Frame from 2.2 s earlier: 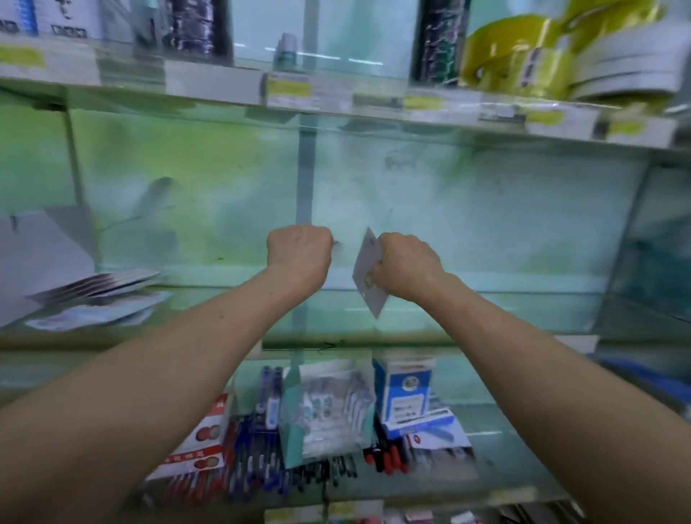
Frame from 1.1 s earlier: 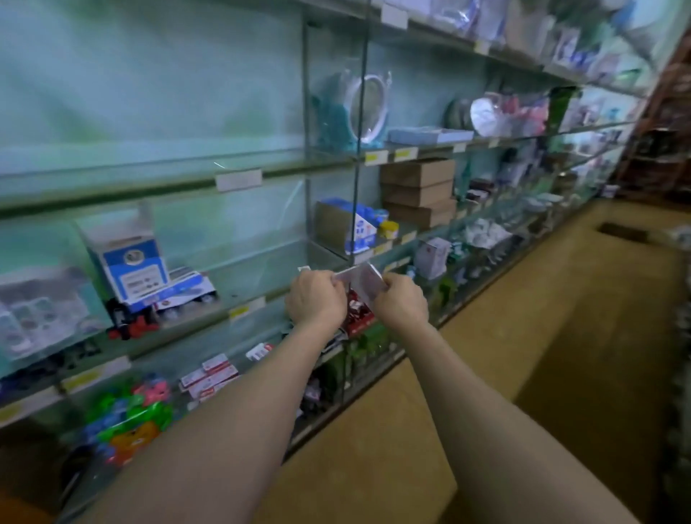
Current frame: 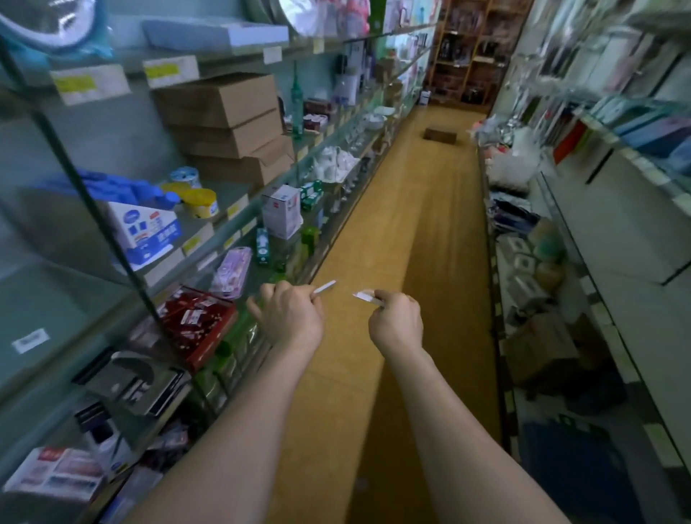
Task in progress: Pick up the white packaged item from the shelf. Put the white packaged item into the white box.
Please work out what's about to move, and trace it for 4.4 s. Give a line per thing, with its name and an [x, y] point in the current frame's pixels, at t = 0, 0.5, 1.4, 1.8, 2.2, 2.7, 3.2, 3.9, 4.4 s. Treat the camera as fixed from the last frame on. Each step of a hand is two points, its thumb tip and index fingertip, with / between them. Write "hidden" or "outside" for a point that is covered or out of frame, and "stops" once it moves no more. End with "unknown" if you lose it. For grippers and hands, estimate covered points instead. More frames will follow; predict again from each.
pink cartoon pocket mirror packet: [367, 297] [414, 237] [390, 170] [363, 143] [355, 115] [346, 46] [320, 1] outside outside
pink cartoon pocket mirror packet: [323, 287] [374, 227] [371, 166] [347, 134] [346, 106] [342, 47] [300, 4] outside outside
left hand: [315, 292]/[311, 289] [369, 230]/[363, 229] [367, 168]/[363, 171] [345, 135]/[343, 140] [345, 111]/[347, 119] [344, 48]/[339, 54] outside/[297, 1] outside outside
right hand: [391, 312]/[381, 287] [432, 245]/[420, 231] [401, 176]/[391, 169] [377, 148]/[364, 144] [366, 117]/[354, 112] [357, 55]/[343, 46] [332, 7]/outside outside outside

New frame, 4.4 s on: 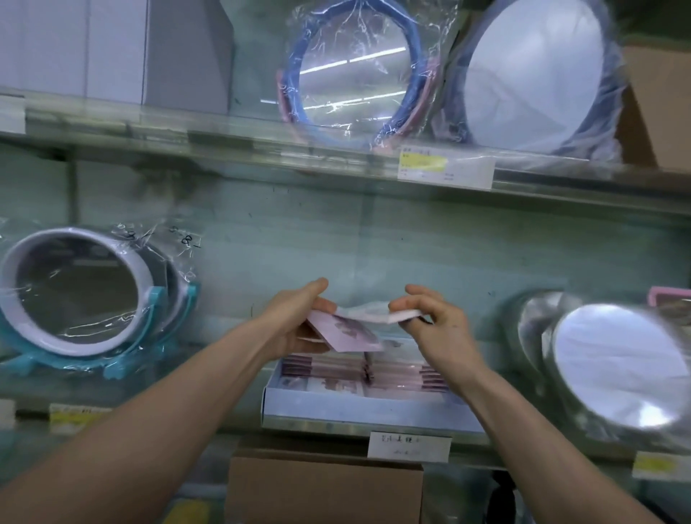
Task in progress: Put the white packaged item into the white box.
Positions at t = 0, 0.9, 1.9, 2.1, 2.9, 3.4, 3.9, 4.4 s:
pink cartoon pocket mirror packet: [378, 313] [384, 345] [432, 370] [424, 371] [403, 374] [415, 393] hidden hidden
pink cartoon pocket mirror packet: [343, 331] [339, 315] [340, 323] [335, 322] [329, 336] [348, 337] [392, 341] [404, 384]
left hand: [329, 287]/[337, 311] [339, 323]/[328, 274] [322, 318]/[296, 275] [323, 316]/[287, 285] [322, 318]/[323, 316] [336, 322]/[344, 319] [368, 321]/[367, 328] [373, 359]/[375, 344]
right hand: [402, 318]/[388, 312] [414, 356]/[409, 336] [450, 347]/[441, 356] [433, 343]/[428, 363] [418, 352]/[418, 372] [416, 378]/[419, 396] [422, 339]/[413, 338] [419, 379]/[427, 384]

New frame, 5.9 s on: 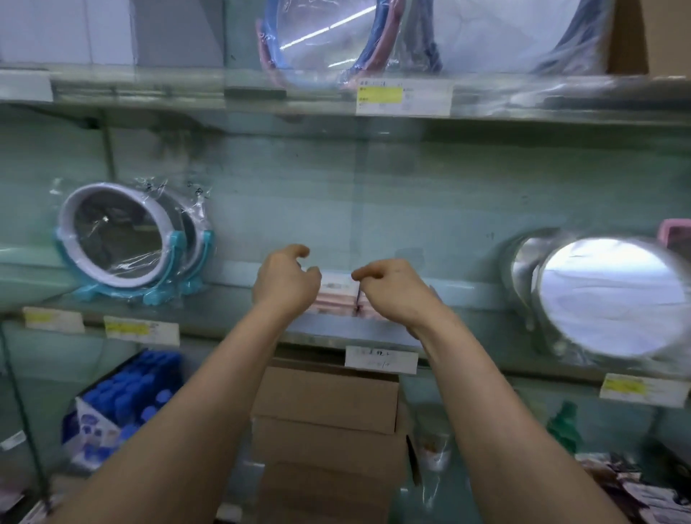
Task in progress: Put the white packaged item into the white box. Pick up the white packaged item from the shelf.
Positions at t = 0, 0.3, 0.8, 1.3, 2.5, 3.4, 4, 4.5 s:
left hand: [313, 267]/[306, 249] [218, 317]/[205, 291] [113, 522]/[73, 489] outside outside outside outside outside
right hand: [371, 280]/[350, 272] [288, 313]/[269, 299] [170, 505]/[179, 489] outside outside outside outside outside

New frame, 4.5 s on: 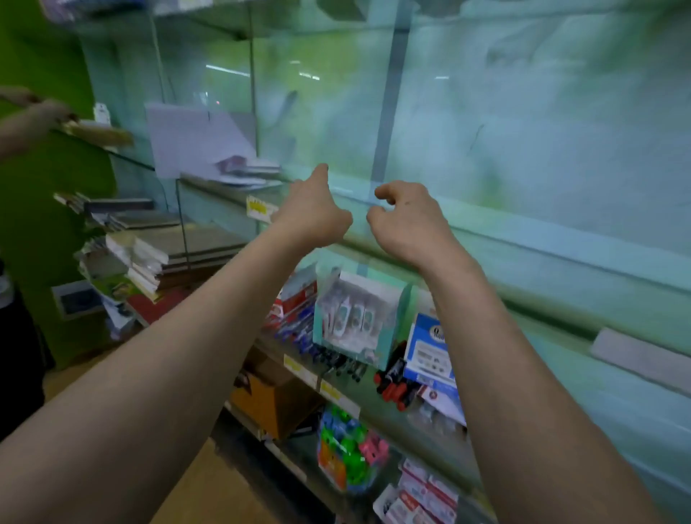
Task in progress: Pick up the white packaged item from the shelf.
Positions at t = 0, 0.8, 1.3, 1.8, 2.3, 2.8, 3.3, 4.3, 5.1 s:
white bear-print packet: hidden hidden [245, 189] [245, 189] [245, 189] [245, 189] [254, 194] [292, 182] [459, 194]
white bear-print packet: hidden [227, 170] [227, 170] [227, 170] [227, 170] [231, 172] [237, 167] [270, 165] [405, 168]
left hand: [341, 210]/[319, 158] [310, 166]/[308, 133] [250, 154]/[258, 145] [237, 187]/[235, 177] [234, 161]/[231, 164] [240, 161]/[235, 164] [248, 166]/[243, 178] [290, 170]/[292, 181] [411, 168]/[403, 180]
right hand: [376, 204]/[376, 182] [350, 168]/[350, 165] [263, 172]/[267, 170] [231, 187]/[250, 178] [242, 186]/[266, 171] [263, 175]/[264, 177] [235, 187]/[253, 184] [297, 162]/[292, 164] [466, 161]/[460, 163]

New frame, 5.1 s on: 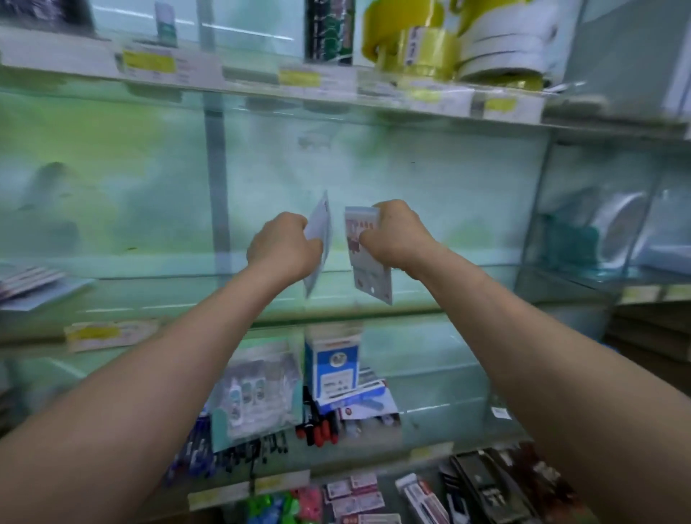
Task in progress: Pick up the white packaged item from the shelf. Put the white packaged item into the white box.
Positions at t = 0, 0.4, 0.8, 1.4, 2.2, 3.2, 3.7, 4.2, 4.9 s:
white bear-print packet: [368, 254] [537, 333] outside outside outside outside outside outside outside
white bear-print packet: [317, 243] [481, 311] [659, 444] outside outside outside outside outside outside
left hand: [309, 240]/[303, 251] [466, 304]/[460, 320] [633, 459]/[642, 491] outside outside outside outside outside outside
right hand: [366, 231]/[362, 233] [537, 306]/[531, 309] outside outside outside outside outside outside outside

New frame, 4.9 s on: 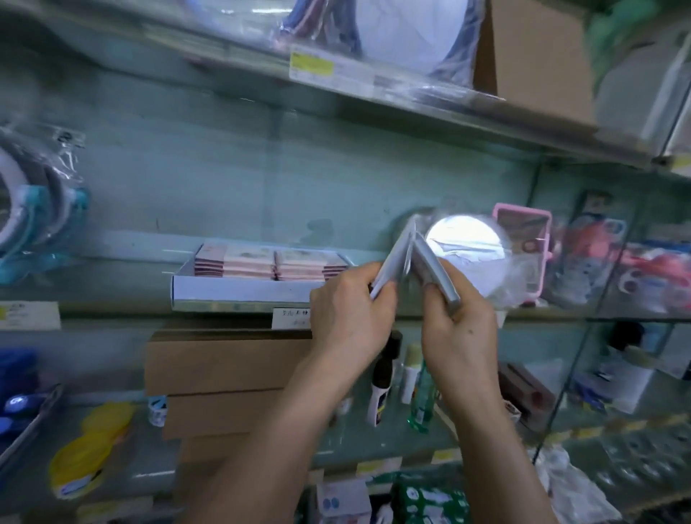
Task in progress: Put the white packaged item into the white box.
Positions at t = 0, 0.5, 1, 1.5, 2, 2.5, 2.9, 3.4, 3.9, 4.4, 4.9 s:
white bear-print packet: [434, 270] [410, 234] [360, 235] [335, 231] [282, 242] [241, 264] [237, 273] stops
white bear-print packet: [395, 257] [341, 226] [308, 215] [289, 215] [253, 210] [241, 213] [243, 211] [278, 236] [248, 262] [262, 246] [273, 240]
left hand: [385, 277]/[375, 302] [340, 224]/[342, 222] [307, 212]/[305, 213] [287, 211]/[286, 211] [252, 207]/[250, 206] [233, 207]/[234, 206] [237, 210]/[241, 207] [257, 233]/[258, 208] [206, 235]/[216, 241] [226, 247]/[230, 246] [238, 222]/[238, 243]
right hand: [429, 283]/[417, 253] [415, 218]/[410, 210] [363, 219]/[364, 215] [335, 205]/[341, 203] [306, 231]/[308, 222] [260, 271]/[255, 266] [282, 232]/[281, 248] [308, 241]/[297, 227] [276, 276]/[279, 268] [291, 254]/[295, 245] [302, 250]/[295, 241]

